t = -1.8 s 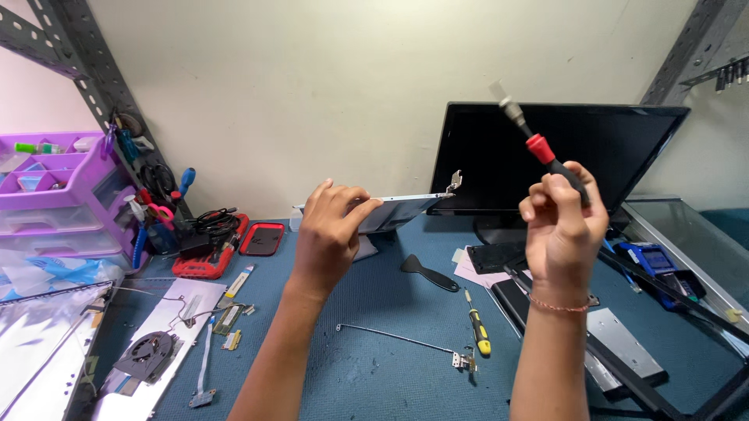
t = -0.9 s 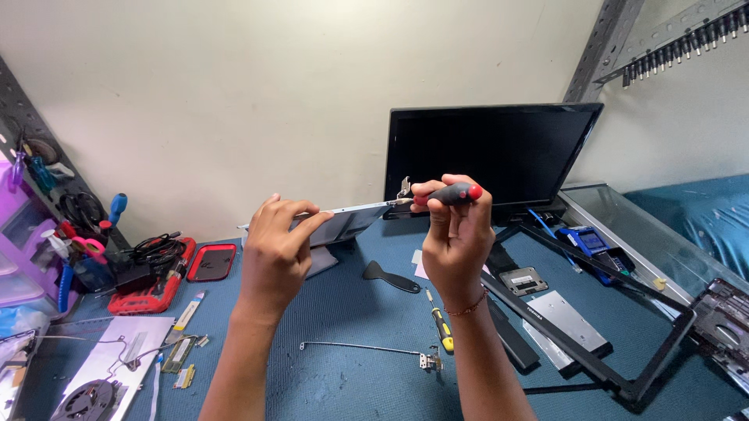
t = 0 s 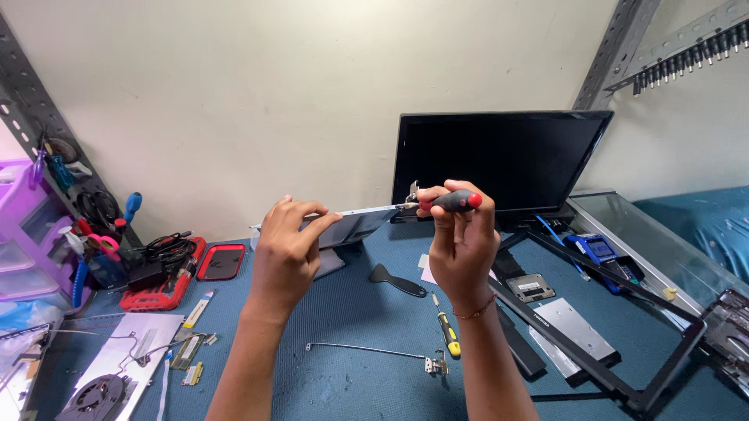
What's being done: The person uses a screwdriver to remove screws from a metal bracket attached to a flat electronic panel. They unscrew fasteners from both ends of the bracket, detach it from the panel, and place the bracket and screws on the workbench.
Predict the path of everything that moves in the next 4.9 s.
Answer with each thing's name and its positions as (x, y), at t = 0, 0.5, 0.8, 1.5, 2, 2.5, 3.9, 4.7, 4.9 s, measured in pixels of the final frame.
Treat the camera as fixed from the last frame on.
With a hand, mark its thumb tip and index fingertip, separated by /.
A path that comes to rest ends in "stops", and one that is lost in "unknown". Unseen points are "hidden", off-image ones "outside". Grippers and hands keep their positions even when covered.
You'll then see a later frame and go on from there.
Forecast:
flat laptop display panel: (348, 228) (348, 228) (349, 227) (339, 248) (338, 230) stops
long metal hinge bracket: (353, 212) (352, 212) (354, 211) (389, 244) (397, 212) (405, 209) stops
left hand: (316, 227)/(338, 217) (318, 227)/(338, 219) (329, 228)/(341, 218) (382, 242)/(383, 234) (385, 221)/(398, 209) (394, 213)/(396, 207) (389, 213)/(398, 212) stops
right hand: (439, 208)/(451, 182) (432, 209)/(446, 187) (416, 210)/(444, 191) (435, 200)/(441, 176) (432, 202)/(455, 182) (438, 202)/(458, 190) (438, 216)/(455, 184) (465, 198)/(472, 176) (429, 203)/(464, 185)

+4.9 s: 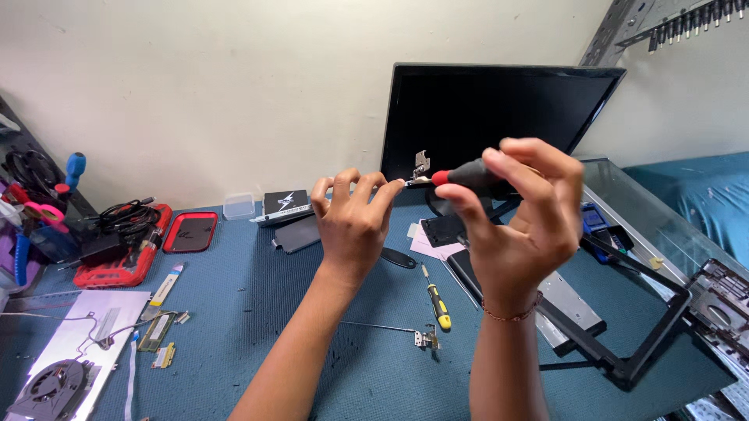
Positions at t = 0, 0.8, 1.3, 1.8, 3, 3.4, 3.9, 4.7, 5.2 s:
red and black screwdriver: (453, 177) (457, 173) (461, 167) (462, 162) (479, 171) (457, 179) (457, 156) (289, 171) (264, 182)
flat laptop display panel: (328, 207) (325, 207) (326, 206) (327, 206) (320, 204) (317, 203) (315, 193) (290, 202) (292, 206)
long metal hinge bracket: (408, 182) (406, 182) (407, 182) (407, 181) (390, 173) (390, 171) (332, 178) (310, 183) (304, 214)
left hand: (385, 182)/(398, 184) (385, 182)/(396, 182) (385, 183)/(395, 182) (384, 183)/(396, 183) (400, 189)/(394, 192) (410, 206)/(407, 186) (309, 177)/(259, 150) (261, 186)/(248, 181) (291, 204)/(286, 186)
right hand: (443, 179)/(492, 157) (452, 171)/(500, 154) (487, 164)/(536, 136) (505, 167)/(530, 128) (536, 152)/(591, 132) (503, 163)/(555, 138) (525, 155)/(525, 147) (304, 170)/(358, 124) (271, 187)/(326, 146)

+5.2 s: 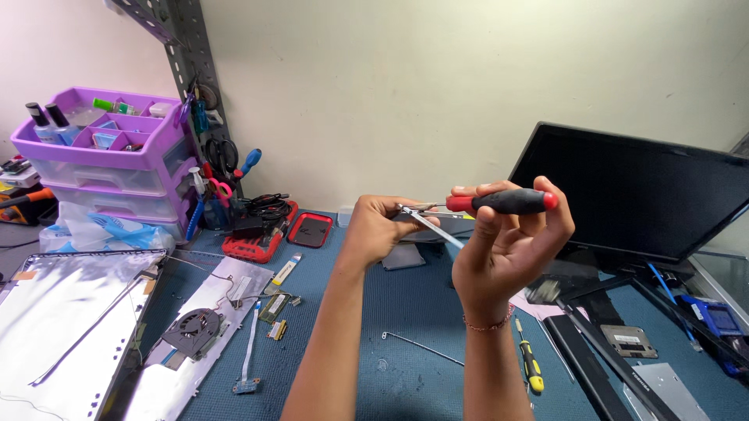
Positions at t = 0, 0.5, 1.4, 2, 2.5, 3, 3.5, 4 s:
red and black screwdriver: (475, 203) (493, 210) (472, 226) (468, 227) (499, 220) (555, 224) (576, 233) (535, 213)
flat laptop display panel: (435, 227) (446, 228) (450, 231) (446, 229) (457, 232) (482, 239) (482, 245) (473, 238)
long metal hinge bracket: (445, 236) (450, 258) (455, 266) (451, 263) (465, 269) (497, 288) (503, 292) (482, 283)
left hand: (436, 225)/(433, 208) (444, 225)/(442, 212) (434, 218)/(442, 208) (433, 218)/(442, 211) (433, 225)/(452, 216) (488, 237)/(485, 231) (496, 236)/(488, 226) (458, 222)/(449, 214)
right hand: (487, 209)/(535, 186) (513, 211)/(563, 191) (480, 246)/(515, 235) (484, 245)/(511, 238) (540, 235)/(597, 205) (613, 230)/(681, 195) (623, 236)/(683, 218) (556, 221)/(649, 204)

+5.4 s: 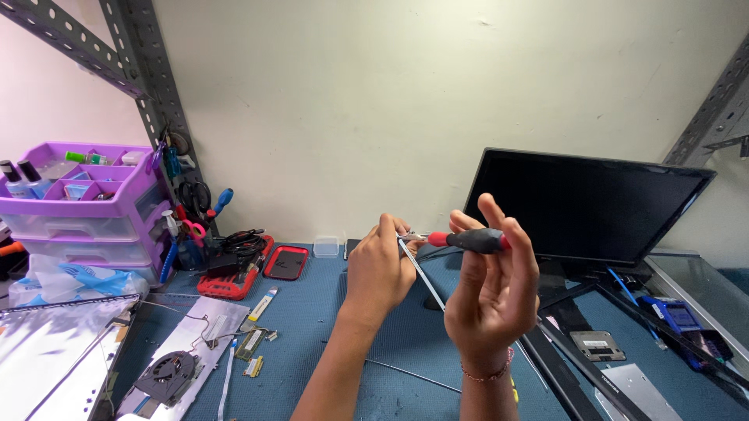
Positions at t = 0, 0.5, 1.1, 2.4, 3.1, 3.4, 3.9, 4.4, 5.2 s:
red and black screwdriver: (451, 240) (445, 240) (468, 235) (481, 266) (473, 241) (497, 248) (437, 251) (433, 249) (396, 227)
flat laptop display panel: (433, 250) (426, 250) (423, 244) (416, 258) (409, 249) (414, 248) (403, 255) (402, 256) (421, 249)
long metal hinge bracket: (429, 287) (423, 282) (422, 292) (424, 259) (419, 230) (432, 229) (416, 241) (413, 244) (429, 234)
left hand: (414, 241)/(400, 234) (406, 243)/(395, 235) (404, 232)/(384, 230) (410, 262)/(400, 235) (400, 237)/(383, 233) (401, 237)/(383, 233) (401, 250)/(388, 244) (403, 253)/(392, 245) (406, 240)/(388, 230)
right hand: (474, 254)/(506, 224) (462, 259)/(490, 225) (494, 247)/(540, 226) (453, 267)/(451, 260) (452, 232)/(456, 221) (490, 246)/(502, 218) (448, 257)/(482, 238) (443, 254)/(478, 235) (407, 213)/(399, 177)

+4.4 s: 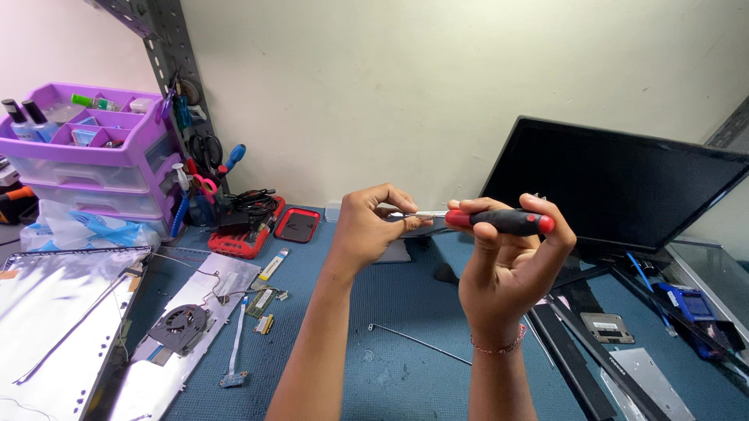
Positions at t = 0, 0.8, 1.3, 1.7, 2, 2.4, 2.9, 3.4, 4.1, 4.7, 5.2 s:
red and black screwdriver: (470, 219) (437, 190) (422, 179) (433, 178) (443, 176) (466, 171) (494, 169) (516, 186) (431, 196) (427, 210) (431, 210)
flat laptop display panel: (424, 225) (446, 219) (438, 219) (436, 219) (440, 218) (444, 219) (447, 221) (445, 221) (427, 221) (419, 225) (421, 225)
long metal hinge bracket: (437, 213) (456, 204) (446, 201) (438, 203) (450, 210) (453, 212) (456, 213) (458, 209) (427, 206) (443, 211) (445, 211)
left hand: (425, 221)/(415, 213) (430, 208)/(412, 196) (425, 204)/(407, 189) (425, 205)/(408, 190) (426, 206)/(410, 192) (425, 203)/(415, 199) (426, 204)/(417, 184) (426, 199)/(432, 200) (427, 210)/(428, 201) (400, 190)/(401, 171) (382, 182)/(381, 174)
right hand: (482, 225)/(523, 206) (451, 175)/(447, 133) (427, 162)/(411, 131) (411, 184)/(422, 117) (451, 168)/(432, 130) (474, 160)/(462, 128) (502, 161)/(511, 135) (513, 204)/(539, 176) (429, 214)/(438, 219) (435, 217)/(431, 218) (435, 216)/(433, 214)

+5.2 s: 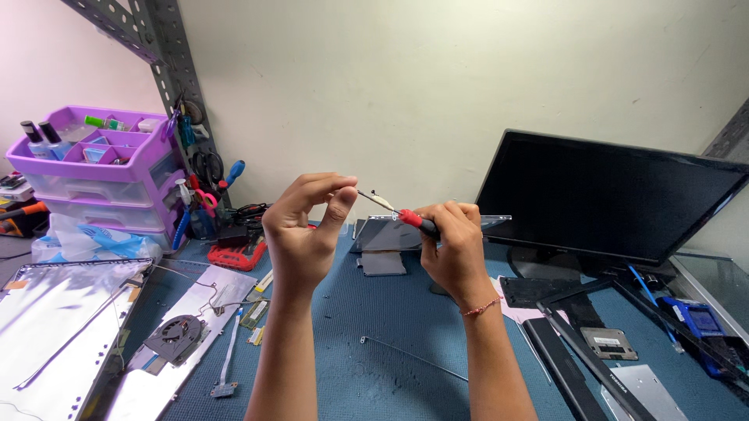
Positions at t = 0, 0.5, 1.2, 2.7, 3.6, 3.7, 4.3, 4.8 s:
red and black screwdriver: (413, 219) (415, 219) (417, 220) (574, 208) (549, 227) stops
flat laptop display panel: (404, 233) (406, 233) (408, 235) (439, 227) (435, 225) stops
long metal hinge bracket: (427, 219) (429, 219) (431, 219) (475, 205) (459, 204) stops
left hand: (354, 189)/(354, 181) (383, 201)/(395, 187) (407, 217)/(410, 207) (408, 204)/(422, 199) (410, 207)/(400, 206) (407, 206)/(397, 206) (412, 210)/(394, 202) (410, 210)/(389, 194)
right hand: (418, 225)/(415, 222) (418, 227)/(416, 226) (421, 227)/(419, 224) (528, 207)/(553, 227) (510, 210)/(534, 230) (508, 211)/(532, 231) (512, 209)/(534, 232) (514, 207)/(537, 230)

